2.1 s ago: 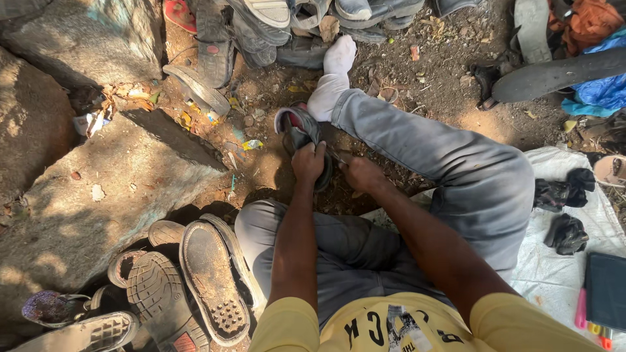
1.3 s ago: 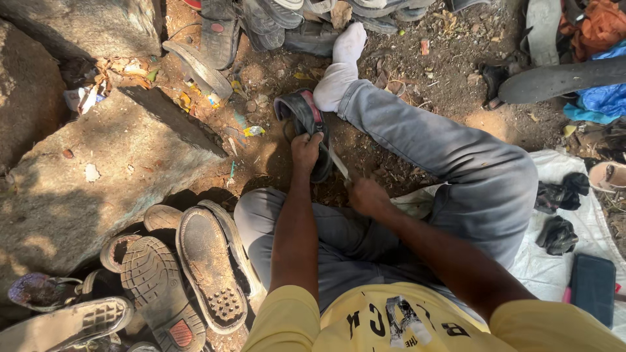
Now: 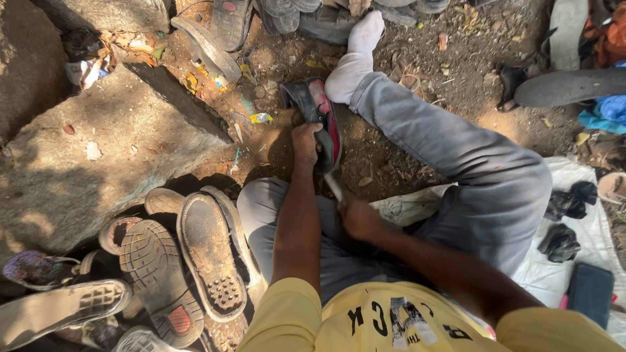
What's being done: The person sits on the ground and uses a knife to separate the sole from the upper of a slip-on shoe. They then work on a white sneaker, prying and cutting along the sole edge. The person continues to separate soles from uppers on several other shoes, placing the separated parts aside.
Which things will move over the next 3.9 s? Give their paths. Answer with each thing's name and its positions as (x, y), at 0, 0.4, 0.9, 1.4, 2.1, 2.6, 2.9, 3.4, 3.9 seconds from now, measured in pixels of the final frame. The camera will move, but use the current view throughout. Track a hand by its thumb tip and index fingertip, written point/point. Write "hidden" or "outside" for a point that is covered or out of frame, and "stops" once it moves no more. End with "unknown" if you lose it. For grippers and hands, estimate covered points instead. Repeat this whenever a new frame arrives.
knife: (334, 187) (363, 199) (346, 180) (352, 143) (341, 161) (334, 144) (334, 118) (302, 85) (305, 89)
black slip-on shoe upper: (309, 113) (309, 116) (325, 117) (313, 106) (306, 115) (274, 118) (277, 122) (274, 114) (274, 116)
red insole: (327, 115) (327, 117) (339, 126) (340, 114) (333, 117) (323, 98) stops
black stitched shoe sole: (333, 127) (333, 126) (343, 127) (345, 118) (338, 118) (325, 104) stops
left hand: (318, 122)/(319, 127) (317, 126)/(317, 130) (340, 145)/(322, 142) (342, 125)/(332, 139) (312, 132)/(320, 136) (309, 119)/(283, 110) (302, 97)/(291, 96) stops
right hand: (338, 203)/(341, 195) (364, 206)/(362, 198) (350, 189)/(351, 180) (355, 158)/(363, 155) (338, 173)/(345, 166) (336, 170)/(343, 156) (343, 140)/(344, 120) (310, 99)/(305, 84) (325, 113)/(316, 95)

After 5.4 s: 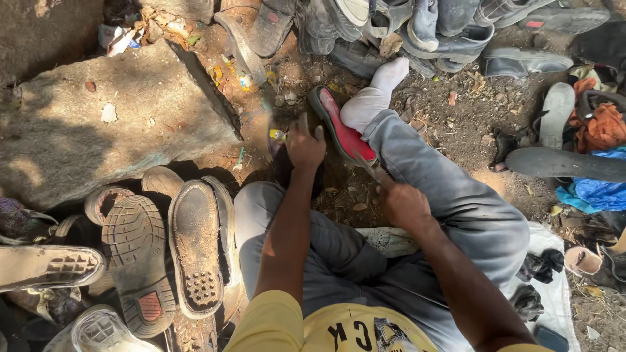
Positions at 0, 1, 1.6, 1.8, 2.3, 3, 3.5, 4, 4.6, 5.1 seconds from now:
knife: (370, 168) (360, 174) (363, 173) (359, 171) (356, 162) (337, 168) (370, 155) (372, 155) (375, 155) (361, 159)
black slip-on shoe upper: (288, 156) (290, 148) (290, 148) (290, 148) (290, 148) (309, 160) (358, 177) hidden hidden hidden
red insole: (344, 129) (333, 133) (329, 132) (329, 130) (285, 115) (327, 149) hidden hidden hidden hidden
black stitched shoe sole: (339, 133) (332, 136) (329, 134) (336, 142) (335, 135) (335, 135) (335, 135) (326, 135) (285, 185) hidden
left hand: (321, 130)/(307, 116) (342, 140)/(322, 130) (333, 142)/(317, 129) (334, 136)/(313, 125) (272, 127)/(270, 128) (317, 175)/(306, 163) (308, 163)/(305, 153) (324, 157)/(317, 163) (263, 193)/(249, 188) (150, 263)/(117, 261)
right hand: (384, 197)/(385, 197) (370, 189)/(372, 180) (373, 189)/(375, 187) (369, 187)/(371, 182) (368, 181)/(370, 169) (333, 203)/(343, 166) (359, 178)/(366, 164) (604, 154)/(593, 150) (366, 175)/(368, 167) (356, 185)/(355, 174)

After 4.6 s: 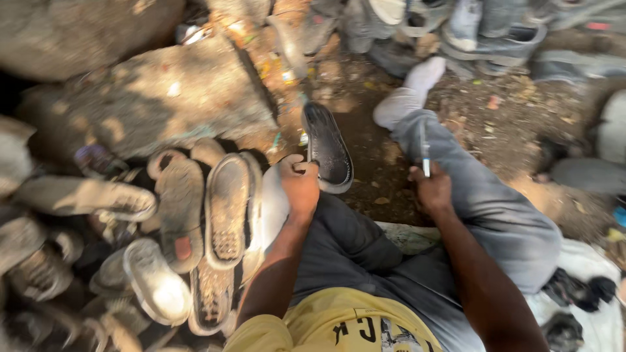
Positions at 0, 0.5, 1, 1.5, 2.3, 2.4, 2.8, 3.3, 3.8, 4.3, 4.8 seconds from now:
knife: (424, 152) (408, 150) (403, 159) (410, 145) (421, 120) (423, 117) (432, 118) (434, 123) (434, 125) (444, 129) (428, 159)
black stitched shoe sole: (327, 147) outside outside outside hidden hidden hidden hidden hidden hidden hidden
worn gray sole: hidden outside outside (99, 311) (99, 311) (99, 311) hidden hidden hidden hidden hidden
dark sole with stitched rim: hidden outside outside outside (164, 243) stops
white-soled shoe: (387, 10) (387, 10) (387, 10) (387, 10) (387, 10) (387, 10) outside (424, 11) stops
small blue-gray sneaker: hidden hidden hidden hidden hidden hidden hidden (363, 108) (375, 119) stops
dark treaded shoe: hidden hidden hidden hidden hidden hidden hidden (399, 48) (408, 63) stops
brown sandal: hidden hidden hidden hidden hidden hidden hidden hidden (338, 89) (385, 173) (381, 160)
left hand: (310, 164)/(299, 158) (212, 187)/(191, 181) outside (100, 281)/(80, 266) (288, 139)/(277, 130) (351, 98)/(336, 81) (404, 4)/(399, 18) (343, 139)/(330, 124) (338, 112)/(331, 113) (379, 187)/(370, 169) (401, 175)/(393, 147)
right hand: (412, 169)/(416, 163) (398, 175)/(400, 165) (396, 180)/(399, 177) (385, 134)/(393, 132) (425, 141)/(428, 137) (427, 140)/(430, 136) (435, 141)/(437, 137) (436, 144)/(440, 139) (437, 149)/(440, 144) (443, 151)/(446, 146) (432, 183)/(434, 179)

